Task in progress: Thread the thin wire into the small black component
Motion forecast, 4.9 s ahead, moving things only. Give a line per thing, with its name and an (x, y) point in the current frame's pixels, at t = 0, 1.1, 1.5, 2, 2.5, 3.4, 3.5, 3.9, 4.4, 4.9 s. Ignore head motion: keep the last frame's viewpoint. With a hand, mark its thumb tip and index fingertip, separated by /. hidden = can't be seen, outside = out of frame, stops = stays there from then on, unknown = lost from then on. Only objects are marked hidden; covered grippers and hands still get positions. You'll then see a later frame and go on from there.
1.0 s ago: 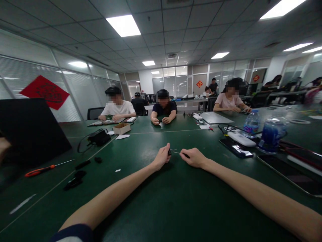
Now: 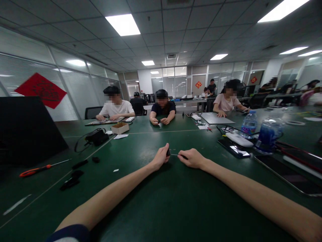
small black component: (168, 153) (168, 154) (170, 154) (172, 156) (174, 157) (169, 153) stops
thin metal tool with black handle: (178, 155) (177, 156) (177, 155) (177, 153) (182, 147) (178, 155) stops
left hand: (168, 144)/(169, 153) (169, 146)/(170, 155) (169, 146)/(170, 154) (169, 145)/(169, 152) (176, 150)/(175, 157) (170, 145)/(170, 153) stops
right hand: (180, 158)/(179, 157) (180, 158)/(181, 158) (180, 157)/(180, 158) (179, 156)/(180, 157) (183, 148)/(182, 151) (181, 158)/(181, 158) stops

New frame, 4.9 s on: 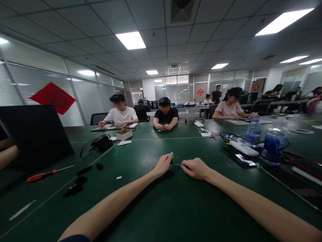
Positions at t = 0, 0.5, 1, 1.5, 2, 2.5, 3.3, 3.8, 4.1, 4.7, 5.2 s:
small black component: (172, 161) (172, 162) (170, 158) (169, 157) (169, 157) (171, 159) (172, 161) (173, 162) (172, 160) (172, 159) (178, 169)
thin metal tool with black handle: (181, 165) (181, 164) (181, 165) (181, 162) (182, 162) (185, 158) (183, 164) (182, 164) (182, 165) (182, 166) (191, 148)
left hand: (173, 153)/(173, 162) (174, 154)/(173, 163) (174, 156)/(173, 163) (174, 156)/(173, 161) (174, 156)/(173, 161) (176, 156)/(174, 162) (175, 156)/(173, 162) (176, 157)/(174, 163) (177, 158)/(175, 164) (177, 159)/(175, 165) (183, 170)/(178, 171)
right hand: (184, 168)/(183, 168) (184, 167)/(184, 168) (184, 166)/(185, 168) (184, 165)/(184, 166) (184, 164)/(184, 165) (188, 160)/(187, 162) (186, 166)/(187, 167) (185, 167)/(187, 168) (185, 168)/(186, 167) (185, 168)/(187, 169) (192, 153)/(191, 157)

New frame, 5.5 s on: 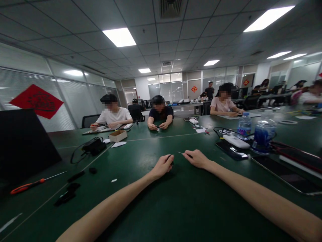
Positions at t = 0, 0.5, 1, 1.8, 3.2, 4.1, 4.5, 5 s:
thin metal tool with black handle: (184, 154) (177, 162) stops
left hand: (174, 157)/(173, 163) (166, 151)/(168, 161) (166, 151)/(168, 161) (168, 152)/(169, 162) stops
right hand: (185, 156)/(185, 158) (179, 164)/(180, 167) (178, 166)/(181, 167) stops

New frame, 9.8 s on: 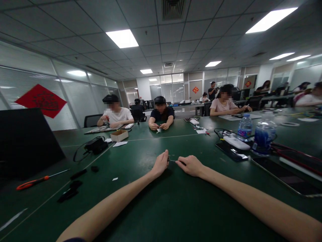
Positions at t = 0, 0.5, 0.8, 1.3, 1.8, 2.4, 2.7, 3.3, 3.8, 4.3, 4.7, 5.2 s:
thin metal tool with black handle: (176, 161) (183, 149) (178, 156) (177, 160) stops
left hand: (168, 151)/(170, 160) (176, 159)/(174, 165) (169, 152)/(170, 160) (171, 154)/(168, 157) (169, 152)/(169, 158) (166, 151)/(169, 158) (167, 151)/(170, 159) (169, 152)/(170, 159) (167, 151)/(170, 160) (167, 151)/(169, 161) stops
right hand: (178, 163)/(179, 164) (183, 151)/(184, 157) (180, 158)/(181, 160) (179, 162)/(179, 163) stops

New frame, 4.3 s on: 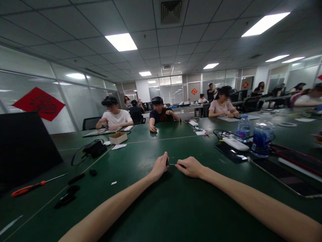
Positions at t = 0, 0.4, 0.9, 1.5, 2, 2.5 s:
small black component: (167, 162) (168, 163) (170, 164) (172, 166) (168, 165) (168, 165)
thin metal tool with black handle: (176, 165) (176, 166) (176, 164) (183, 151) (184, 150) (180, 156)
left hand: (166, 153)/(169, 163) (168, 155)/(169, 164) (168, 155)/(168, 163) (174, 159)/(173, 166) (169, 158)/(170, 163) (170, 159)/(171, 158)
right hand: (178, 167)/(180, 168) (178, 167)/(181, 168) (178, 165)/(180, 167) (185, 151)/(185, 156) (185, 151)/(185, 157) (182, 157)/(183, 159)

